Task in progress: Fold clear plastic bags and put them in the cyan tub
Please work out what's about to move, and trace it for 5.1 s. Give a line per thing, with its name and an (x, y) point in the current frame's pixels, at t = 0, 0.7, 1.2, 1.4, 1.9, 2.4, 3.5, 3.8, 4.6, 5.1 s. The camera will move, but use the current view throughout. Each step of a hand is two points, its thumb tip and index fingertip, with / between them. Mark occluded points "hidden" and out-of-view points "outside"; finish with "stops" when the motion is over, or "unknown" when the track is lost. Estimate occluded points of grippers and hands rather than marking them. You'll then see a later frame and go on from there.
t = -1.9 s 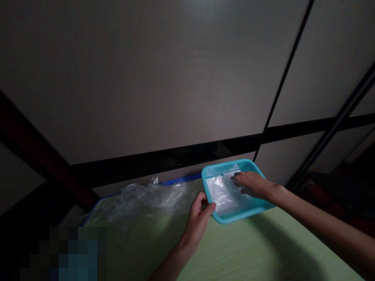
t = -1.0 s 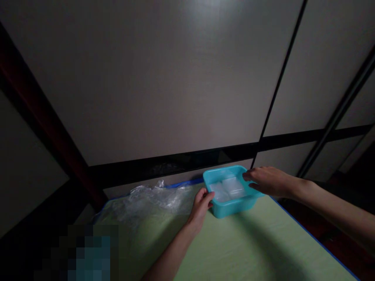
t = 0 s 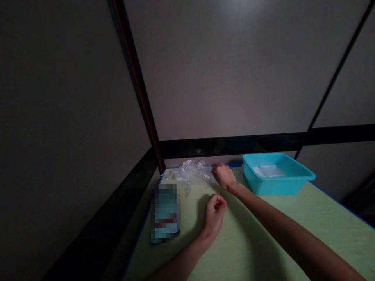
clear plastic bag: (214, 176) (219, 176) (236, 207) (236, 206) (238, 210) (265, 240) (253, 262) (263, 263) (258, 268) (245, 260)
left hand: (225, 206)/(225, 205) (218, 198)/(215, 190) (229, 197)/(227, 201) (226, 196)/(226, 200) (224, 195)/(222, 203) (221, 193)/(219, 201) (227, 203)/(225, 197) (244, 223)/(247, 218) (252, 248)/(252, 217) (223, 220)/(221, 200)
right hand: (214, 172)/(212, 173) (225, 169)/(228, 171) (257, 195)/(259, 199) (261, 202)/(261, 199) (265, 229)/(267, 222) (318, 218)/(289, 207) (274, 219)/(255, 198) (263, 199)/(259, 196) (245, 219)/(236, 199) (245, 228)/(250, 202)

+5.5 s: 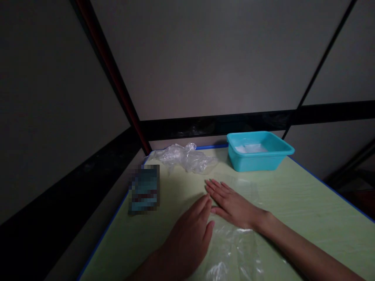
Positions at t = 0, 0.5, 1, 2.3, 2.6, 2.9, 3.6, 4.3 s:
clear plastic bag: (230, 234) (228, 235) (231, 231) (218, 226) (217, 227) (220, 224) (227, 228) (219, 217)
left hand: (212, 222)/(214, 201) (204, 223)/(200, 199) unknown
right hand: (211, 212)/(206, 188) (206, 220)/(198, 193) (218, 203)/(215, 181) (212, 213)/(205, 199) (214, 206)/(208, 199) (228, 191)/(219, 189) (224, 191)/(218, 180) (217, 201)/(215, 182)

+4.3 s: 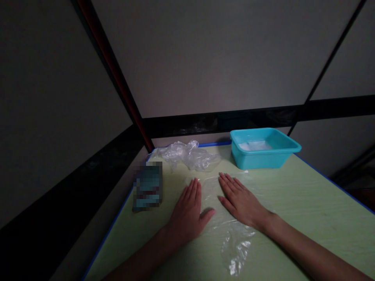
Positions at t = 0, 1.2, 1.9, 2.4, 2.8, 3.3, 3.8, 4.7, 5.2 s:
clear plastic bag: (221, 215) (227, 208) (226, 198) (225, 193) (228, 194) (224, 192) (225, 195) (228, 204) (230, 212)
left hand: (212, 212)/(202, 186) (227, 267)/(225, 256) (215, 211)/(217, 217) (225, 233)/(237, 220) (233, 248)/(239, 217) (235, 245)/(228, 205) (234, 247)/(227, 206) (225, 222)/(222, 196) (230, 229)/(233, 209)
right hand: (219, 199)/(218, 180) (251, 181)/(244, 179) (255, 177)/(249, 175) (255, 180)/(249, 178) (256, 179)/(249, 178) (231, 249)/(222, 203) (269, 235)/(259, 199) (280, 277)/(254, 242) outside/(240, 261)

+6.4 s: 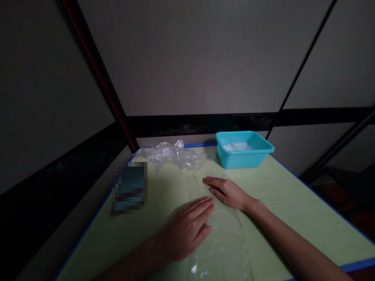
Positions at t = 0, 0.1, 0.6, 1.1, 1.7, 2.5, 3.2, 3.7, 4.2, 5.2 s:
clear plastic bag: (220, 225) (219, 226) (217, 216) (217, 218) (216, 221) (217, 228) (216, 217) (216, 223) (214, 219) (214, 219)
left hand: (208, 229)/(217, 208) (209, 234)/(219, 209) (225, 272)/(238, 233) outside/(258, 255) outside/(258, 261) (196, 191)/(197, 176) (194, 191)/(195, 173) (194, 187)/(202, 175) unknown
right hand: (212, 190)/(202, 182) (212, 189)/(203, 181) (215, 187)/(205, 180) (213, 189)/(203, 179) (212, 190)/(204, 179) (203, 273)/(180, 232) (201, 280)/(174, 253) (227, 172)/(210, 175) (225, 171)/(212, 170) (211, 181)/(206, 169)

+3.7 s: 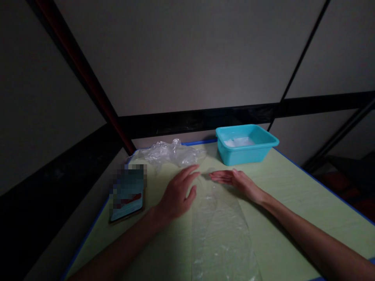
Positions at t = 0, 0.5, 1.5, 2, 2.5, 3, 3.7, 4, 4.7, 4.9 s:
clear plastic bag: (223, 226) (219, 221) (219, 221) (219, 222) (218, 222) (223, 235) (224, 235) (224, 236) (223, 235) (222, 229)
right hand: (231, 171)/(212, 175) (228, 169)/(214, 169) (214, 181)/(208, 168) (201, 191)/(192, 180) (210, 182)/(201, 171) (247, 187)/(237, 196) (237, 191)/(238, 197) (250, 218)/(253, 223) outside (265, 270)/(261, 279)

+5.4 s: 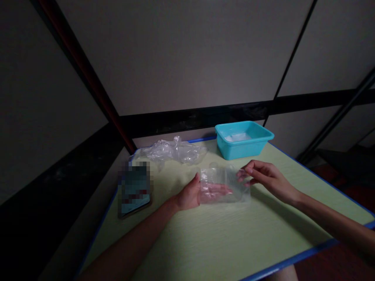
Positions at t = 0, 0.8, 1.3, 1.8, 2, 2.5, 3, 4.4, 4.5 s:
clear plastic bag: (224, 186) (221, 183) (220, 181) stops
left hand: (201, 172)/(229, 189) (213, 181)/(228, 181) (209, 175)/(222, 176) (208, 174)/(221, 174) (208, 174)/(219, 174) (201, 175)/(197, 161) (197, 176)/(197, 163) (226, 214)/(234, 192) (225, 214)/(234, 192)
right hand: (246, 168)/(247, 176) (240, 188)/(243, 195) (234, 176)/(235, 182) (232, 175)/(230, 162) (231, 177)/(231, 160) (233, 179)/(230, 164) (232, 178)/(230, 166) (238, 192)/(235, 174) (238, 192)/(235, 174)

